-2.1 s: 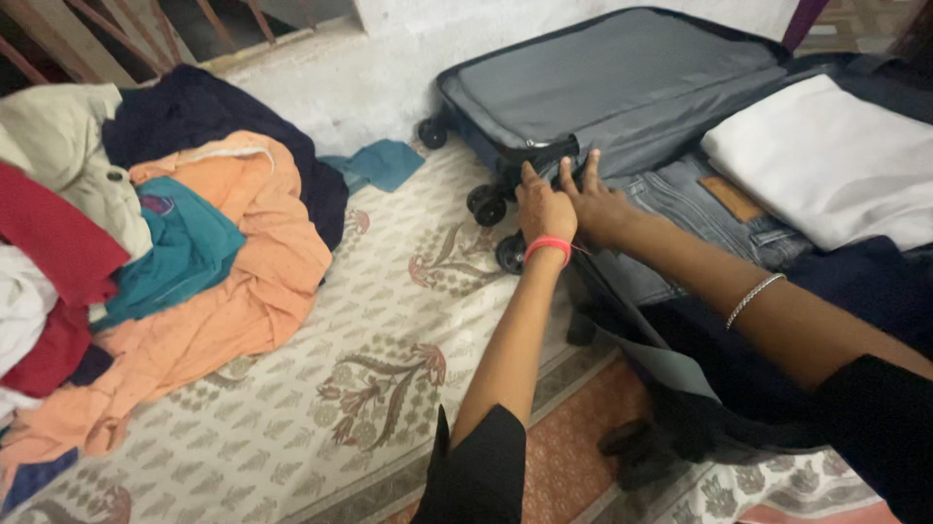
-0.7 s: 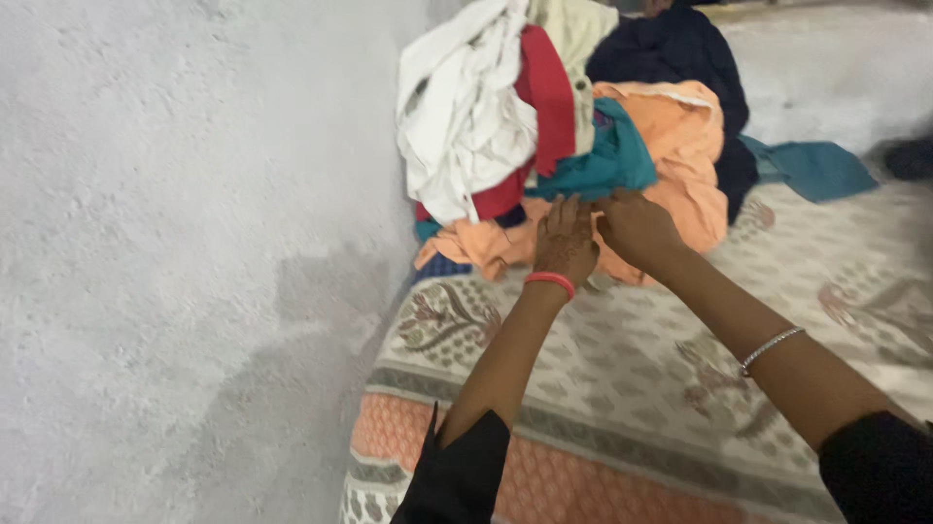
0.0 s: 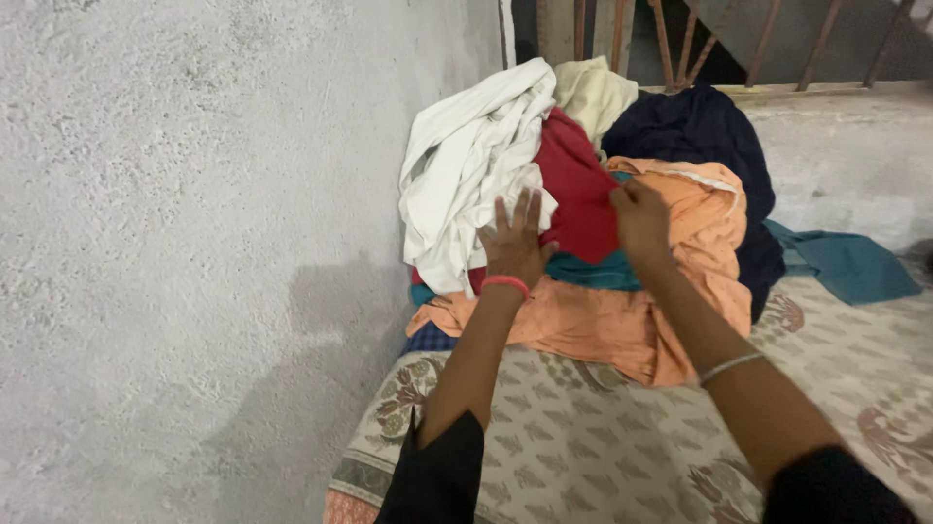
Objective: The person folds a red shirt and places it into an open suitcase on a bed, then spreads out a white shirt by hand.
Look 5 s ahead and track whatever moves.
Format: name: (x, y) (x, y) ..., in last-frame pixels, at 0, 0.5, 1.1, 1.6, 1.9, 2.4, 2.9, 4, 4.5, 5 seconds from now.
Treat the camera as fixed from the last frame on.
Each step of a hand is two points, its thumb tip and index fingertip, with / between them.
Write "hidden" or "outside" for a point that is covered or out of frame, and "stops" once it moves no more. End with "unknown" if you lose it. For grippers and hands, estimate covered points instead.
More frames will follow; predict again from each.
red shirt: (577, 192) (768, 204) (765, 381) (745, 377) (860, 462) (876, 486) (866, 472) outside (816, 510) outside
left hand: (556, 247)/(535, 189) (525, 234)/(537, 191) (606, 291)/(605, 255) (560, 335)/(592, 295) (568, 319)/(560, 286) (799, 506)/(741, 416) (640, 388)/(638, 358) (668, 412)/(671, 397) (590, 378)/(596, 364) (661, 446)/(652, 393)
right hand: (616, 193)/(621, 205) outside (827, 360)/(870, 333) (786, 329)/(785, 345) outside (832, 434)/(828, 413) (763, 477)/(771, 404) (880, 443)/(909, 448) (902, 485)/(912, 439) outside

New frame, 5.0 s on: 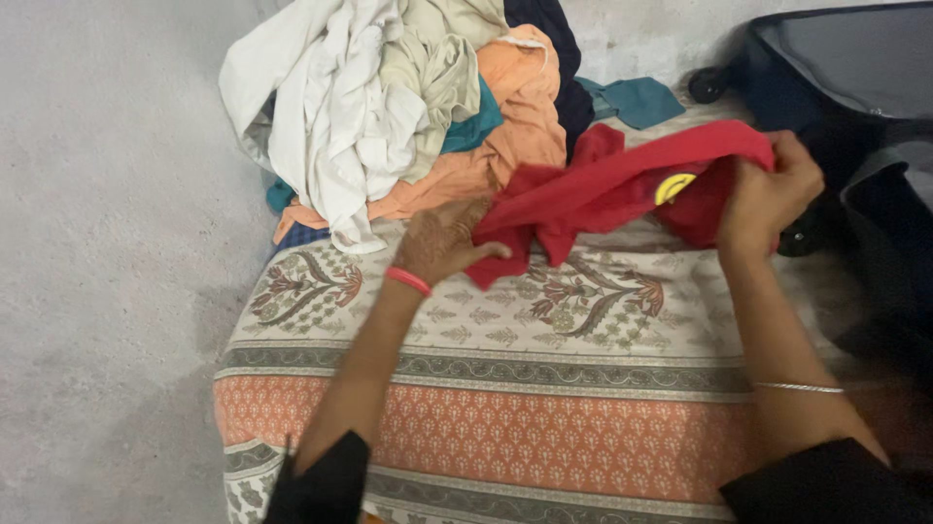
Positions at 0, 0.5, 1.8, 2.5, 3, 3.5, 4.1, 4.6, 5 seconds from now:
red shirt: (620, 189) (572, 168) (599, 106) (611, 281) (579, 285) (573, 282) (575, 273) (556, 280) (532, 257)
left hand: (497, 234)/(485, 196) (387, 124)/(404, 125) (373, 111)/(391, 98) (415, 344)/(417, 339) (405, 249)/(401, 223) (383, 174)/(375, 174) (401, 188)/(390, 187) (381, 222)/(373, 207) (399, 256)/(381, 258)
right hand: (748, 148)/(751, 141) (711, 122)/(722, 125) (790, 97)/(784, 71) (754, 333)/(722, 322) (579, 219)/(560, 202) (572, 214)/(566, 202) (600, 173)/(598, 160) (458, 211)/(453, 201) (407, 205)/(407, 191)

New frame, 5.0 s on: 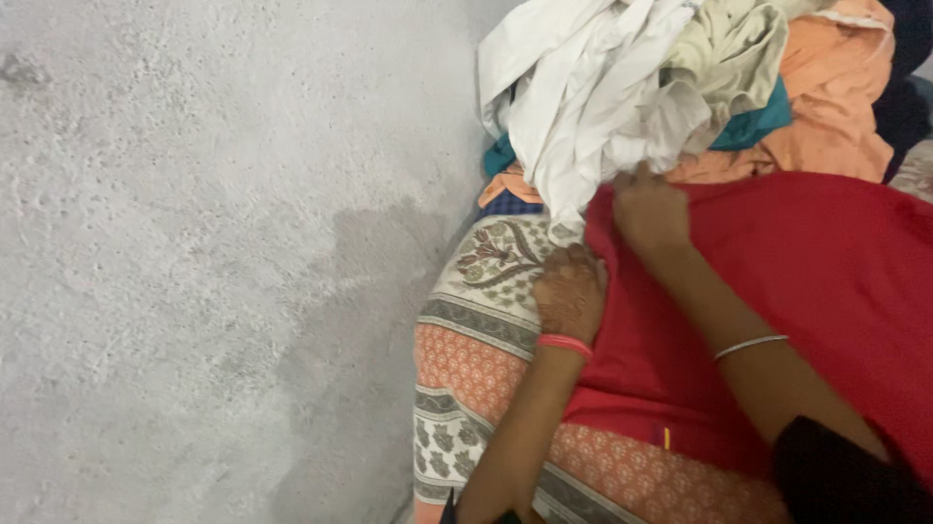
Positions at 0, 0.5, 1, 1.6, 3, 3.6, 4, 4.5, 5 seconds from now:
red shirt: (787, 313) (778, 298) (818, 325) (910, 350) (906, 328) (898, 334) (911, 331) (848, 302) (920, 336)
left hand: (604, 260)/(580, 256) (599, 271)/(567, 257) (605, 268)/(587, 238) (653, 423)/(633, 396) (625, 297)/(628, 282) (745, 346)/(742, 329) (746, 340)/(746, 329) outside (659, 189)/(683, 161)
right hand: (624, 200)/(630, 183) (624, 178)/(630, 150) (647, 252)/(634, 216) (742, 423)/(737, 410) (744, 344)/(749, 332) outside outside outside outside/(924, 194)

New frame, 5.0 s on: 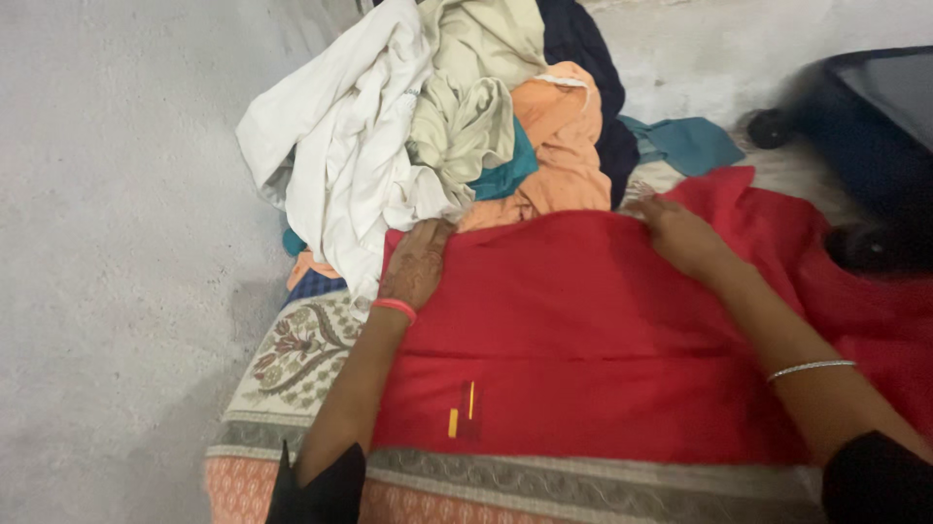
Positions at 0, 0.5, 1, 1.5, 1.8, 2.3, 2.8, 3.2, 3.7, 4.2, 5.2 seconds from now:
red shirt: (656, 327) (638, 334) (651, 350) (637, 352) (637, 344) (611, 341) (589, 353) (544, 349) (553, 342) (545, 349) (510, 349)
left hand: (440, 250)/(451, 223) (440, 242)/(428, 225) (393, 309)/(416, 287) (415, 275)/(415, 271) (403, 279)/(395, 272) (417, 295)/(388, 272) (397, 275)/(381, 266) (314, 289)/(302, 271) (302, 325)/(284, 299) (578, 307)/(578, 294) (736, 235)/(740, 229)
right hand: (648, 230)/(628, 214) (704, 193)/(704, 189) (771, 285)/(740, 268) (634, 261)/(627, 254) (632, 268)/(642, 259) (409, 393)/(413, 369) (364, 416)/(372, 395) (275, 435)/(282, 425) (359, 381)/(350, 370) (709, 258)/(731, 242) (790, 310)/(803, 309)

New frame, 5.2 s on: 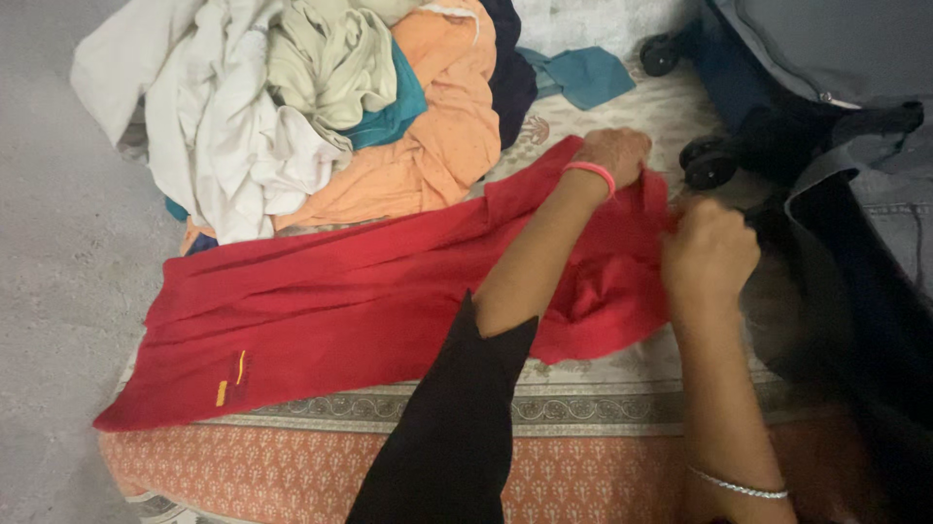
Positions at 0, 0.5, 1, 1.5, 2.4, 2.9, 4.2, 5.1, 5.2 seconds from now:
red shirt: (423, 298) (429, 295) (431, 309) (441, 296) (430, 290) (441, 288) (437, 290) (431, 296) (433, 298)
left hand: (635, 157)/(639, 151) (605, 194)/(615, 183) (494, 325)/(527, 302) (498, 303)/(517, 283) (540, 316)/(530, 265) (548, 317)/(528, 253) (519, 227)/(504, 208) (618, 329)/(611, 263) (619, 332)/(612, 264)
right hand: (676, 226)/(688, 222) (669, 209)/(668, 204) (673, 268)/(697, 271) (683, 271)/(689, 256) (629, 274)/(635, 255) (707, 231)/(718, 241) (618, 171)/(635, 162) (659, 272)/(691, 241) (666, 274)/(695, 251)

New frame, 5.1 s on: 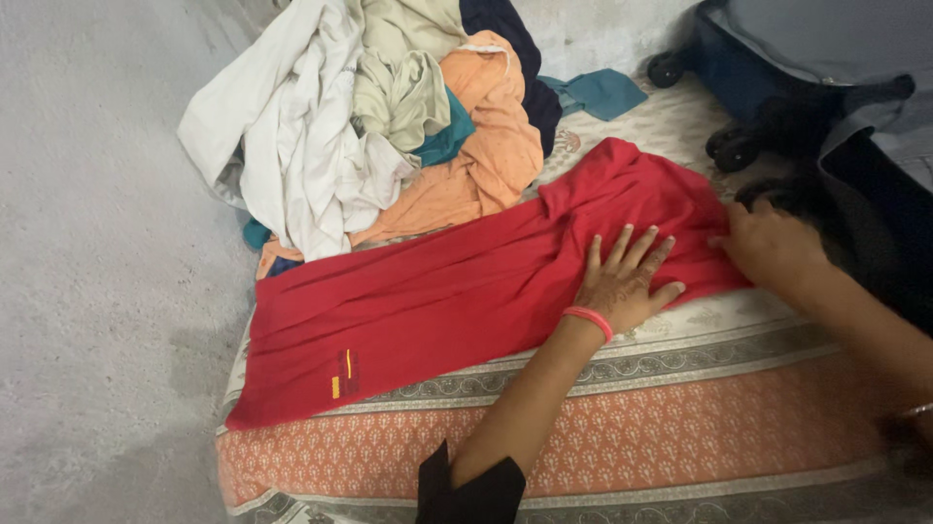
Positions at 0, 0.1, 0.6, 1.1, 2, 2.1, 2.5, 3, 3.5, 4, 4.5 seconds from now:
red shirt: (503, 284) (504, 286) (516, 280) (520, 288) (527, 287) (527, 283) (523, 285) (517, 284) (521, 288) (514, 285) (519, 291)
left hand: (682, 292)/(668, 237) (684, 294)/(669, 238) (687, 285)/(668, 232) (697, 301)/(691, 252) (660, 266)/(644, 225) (662, 261)/(643, 220) (604, 248)/(619, 216) (616, 256)/(623, 243) (627, 267)/(641, 241) (616, 253)/(622, 232) (618, 265)/(624, 244)
right hand: (711, 241)/(736, 214) (717, 243)/(740, 223) (698, 198)/(718, 192) (654, 192)/(661, 184) (632, 173)/(619, 150) (656, 191)/(644, 160) (682, 243)/(677, 225) (655, 152)/(681, 166) (670, 166)/(691, 164) (669, 192)/(700, 174) (706, 217)/(710, 221)

